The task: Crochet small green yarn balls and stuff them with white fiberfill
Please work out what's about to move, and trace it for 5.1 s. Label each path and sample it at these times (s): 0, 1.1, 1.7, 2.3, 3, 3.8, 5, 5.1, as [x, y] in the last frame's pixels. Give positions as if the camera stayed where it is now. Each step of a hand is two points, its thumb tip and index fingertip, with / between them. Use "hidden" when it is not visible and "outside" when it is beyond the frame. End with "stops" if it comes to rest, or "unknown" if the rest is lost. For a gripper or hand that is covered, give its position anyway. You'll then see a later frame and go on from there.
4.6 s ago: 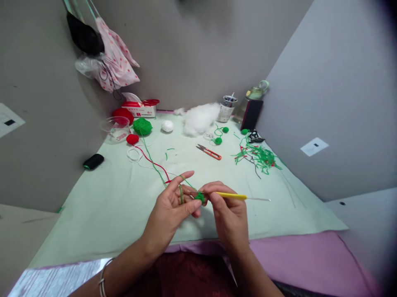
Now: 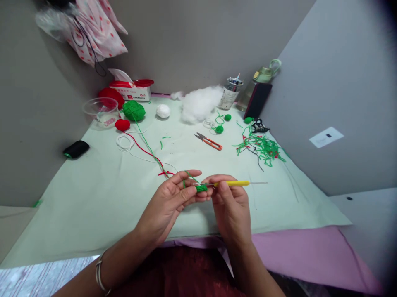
yellow-handled crochet hook: [233, 184] [232, 226] [230, 209] [232, 204] [228, 194] [237, 193] [246, 202] [244, 212]
small green crochet piece with working yarn: [201, 188] [200, 194] [196, 198] [199, 196] [195, 194] [190, 195] stops
left hand: [202, 184]/[201, 174] [202, 187]/[204, 177] [200, 188]/[199, 173] [202, 186]/[203, 178] [197, 188]/[198, 177] [192, 185]/[196, 174] [192, 193]/[192, 176] [191, 192]/[190, 175]
right hand: [219, 181]/[210, 181] [210, 200]/[199, 193] [204, 196]/[192, 192] [206, 193]/[195, 190] [205, 188]/[194, 188] [215, 187]/[204, 187] [220, 196]/[206, 197] [212, 201]/[196, 202]

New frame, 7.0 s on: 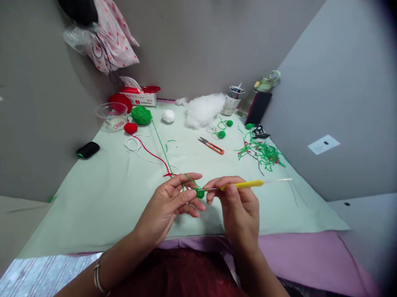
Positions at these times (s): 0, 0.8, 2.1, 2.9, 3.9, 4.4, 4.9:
yellow-handled crochet hook: [243, 185] [238, 192] [236, 219] [240, 200] [243, 210] [240, 195] [239, 190]
left hand: [202, 190]/[201, 179] [206, 186]/[203, 168] [203, 190]/[199, 171] [204, 182]/[207, 174] [205, 187]/[202, 173] [211, 189]/[211, 176] [209, 188]/[208, 174]
right hand: [228, 184]/[216, 186] [218, 187]/[209, 188] [209, 202]/[198, 194] [217, 190]/[210, 184] [216, 196]/[205, 191] [220, 188]/[211, 187] [222, 185]/[213, 185]

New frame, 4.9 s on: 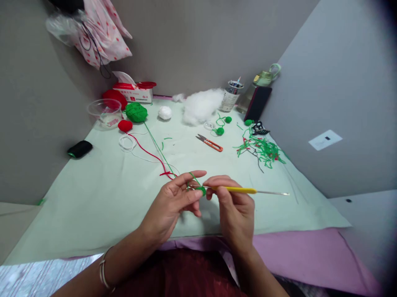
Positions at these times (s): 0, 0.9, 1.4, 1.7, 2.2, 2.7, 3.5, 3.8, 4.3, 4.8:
yellow-handled crochet hook: [238, 190] [249, 218] [252, 195] [225, 217] [245, 186] [250, 209] [231, 219] [243, 194] [250, 192] [253, 193]
left hand: [206, 188]/[205, 173] [201, 187]/[195, 166] [202, 183]/[202, 168] [210, 189]/[204, 167] [209, 186]/[208, 174] [203, 189]/[204, 175] [208, 185]/[210, 175] [211, 189]/[208, 174] [205, 189]/[205, 174] [205, 186]/[206, 171]
right hand: [220, 184]/[211, 184] [221, 203]/[209, 197] [229, 189]/[217, 187] [208, 195]/[200, 187] [226, 181]/[216, 180] [224, 200]/[212, 192] [213, 196]/[204, 189] [221, 186]/[212, 185] [231, 189]/[218, 187] [233, 188]/[220, 187]

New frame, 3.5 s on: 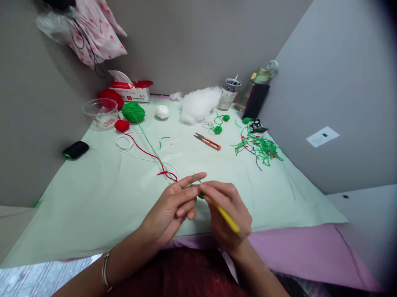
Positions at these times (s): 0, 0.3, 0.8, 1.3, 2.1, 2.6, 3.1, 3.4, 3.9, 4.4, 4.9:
yellow-handled crochet hook: [227, 218] [239, 193] [247, 190] [249, 191] [240, 185] [235, 220] [240, 193] [233, 205] [238, 183] [238, 178] [240, 178]
left hand: [204, 184]/[207, 174] [207, 188]/[205, 173] [201, 188]/[201, 173] [201, 185]/[203, 170] [206, 188]/[207, 174] [200, 188]/[198, 169] [205, 188]/[204, 172] [204, 186]/[208, 177] [202, 188]/[202, 172] [203, 187]/[205, 172] [206, 185]/[205, 174]
right hand: [210, 195]/[200, 188] [218, 185]/[208, 184] [227, 188]/[214, 186] [229, 187]/[216, 186] [223, 181]/[212, 181] [210, 203]/[198, 194] [219, 185]/[208, 185] [212, 192]/[205, 186] [221, 181]/[211, 181] [227, 175]/[216, 181] [229, 176]/[217, 181]

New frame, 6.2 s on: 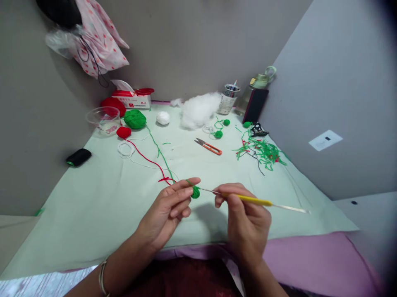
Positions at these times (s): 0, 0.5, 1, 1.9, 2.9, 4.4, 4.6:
yellow-handled crochet hook: [251, 200] [237, 187] [236, 230] [248, 200] [218, 240] [236, 195] [231, 219]
small green crochet piece with working yarn: [195, 192] [202, 201] [198, 199] [194, 192] [197, 197] [200, 200] [196, 192]
left hand: [200, 189]/[202, 181] [205, 196]/[205, 183] [202, 201]/[198, 181] [200, 192]/[201, 180] [202, 196]/[195, 172] [208, 198]/[206, 177] [202, 191]/[197, 174]
right hand: [225, 194]/[216, 191] [227, 185]/[216, 191] [210, 211]/[198, 204] [223, 192]/[213, 191] [202, 211]/[193, 202] [219, 191]/[207, 190] [207, 200]/[197, 195]

